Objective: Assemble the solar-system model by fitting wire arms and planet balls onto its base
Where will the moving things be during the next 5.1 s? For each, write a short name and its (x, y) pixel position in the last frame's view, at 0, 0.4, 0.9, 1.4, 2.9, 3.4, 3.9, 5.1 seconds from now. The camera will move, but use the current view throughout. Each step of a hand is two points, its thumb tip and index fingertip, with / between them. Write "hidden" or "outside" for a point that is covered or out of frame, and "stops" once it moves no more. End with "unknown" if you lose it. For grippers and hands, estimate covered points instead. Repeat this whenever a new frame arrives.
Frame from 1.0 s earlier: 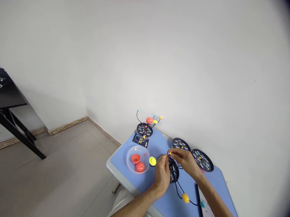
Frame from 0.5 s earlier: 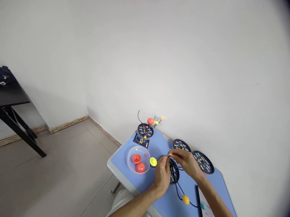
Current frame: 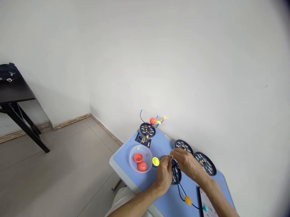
small yellow planet ball: (138, 148) (138, 148) (138, 148) (138, 148) hidden hidden (159, 200) outside
left hand: (170, 158)/(175, 161) (169, 159)/(174, 162) (170, 159)/(175, 161) (170, 159)/(175, 163) (139, 147)/(138, 151) (137, 146)/(137, 151) (161, 194)/(156, 203) outside
right hand: (175, 154)/(172, 161) (180, 156)/(174, 162) (180, 157)/(172, 161) (181, 158)/(173, 162) unknown

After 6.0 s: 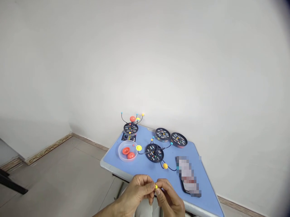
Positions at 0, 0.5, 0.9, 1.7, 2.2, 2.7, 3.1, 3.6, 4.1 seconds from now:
small yellow planet ball: (156, 187) (172, 165) (166, 148) (168, 147) (168, 147) (160, 147) (160, 148) (160, 149) hidden
left hand: (157, 181)/(154, 192) (151, 160)/(153, 159) (160, 151)/(160, 148) (158, 156)/(161, 156) (152, 147)/(155, 146) (158, 151)/(161, 148) (158, 151)/(163, 152) (158, 151)/(163, 150) (158, 149)/(162, 156)
right hand: (158, 189)/(153, 187) (170, 159)/(170, 163) (165, 148)/(166, 149) (167, 146)/(168, 148) (167, 147)/(168, 149) (160, 147)/(159, 150) (159, 147)/(159, 150) (160, 147)/(159, 152) (166, 150)/(161, 155)

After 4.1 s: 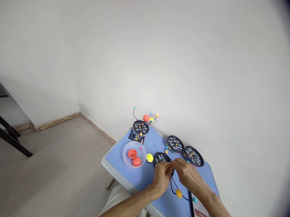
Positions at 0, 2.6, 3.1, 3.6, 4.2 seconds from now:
small red planet ball: (141, 148) hidden hidden (147, 211) outside
left hand: (172, 165)/(176, 175) (142, 151)/(140, 148) (140, 148)/(141, 152) (149, 205)/(145, 212) (148, 214)/outside

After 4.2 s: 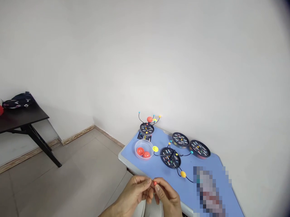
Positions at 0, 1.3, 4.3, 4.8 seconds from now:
small orange planet ball: (169, 143) (169, 143) (167, 152) (170, 153)
small red planet ball: (155, 183) (176, 181) hidden hidden
left hand: (153, 177)/(154, 192) (166, 175)/(164, 186) (171, 174)/(172, 171) (177, 177)/(177, 172)
right hand: (156, 185)/(152, 182) (182, 180)/(178, 177) unknown

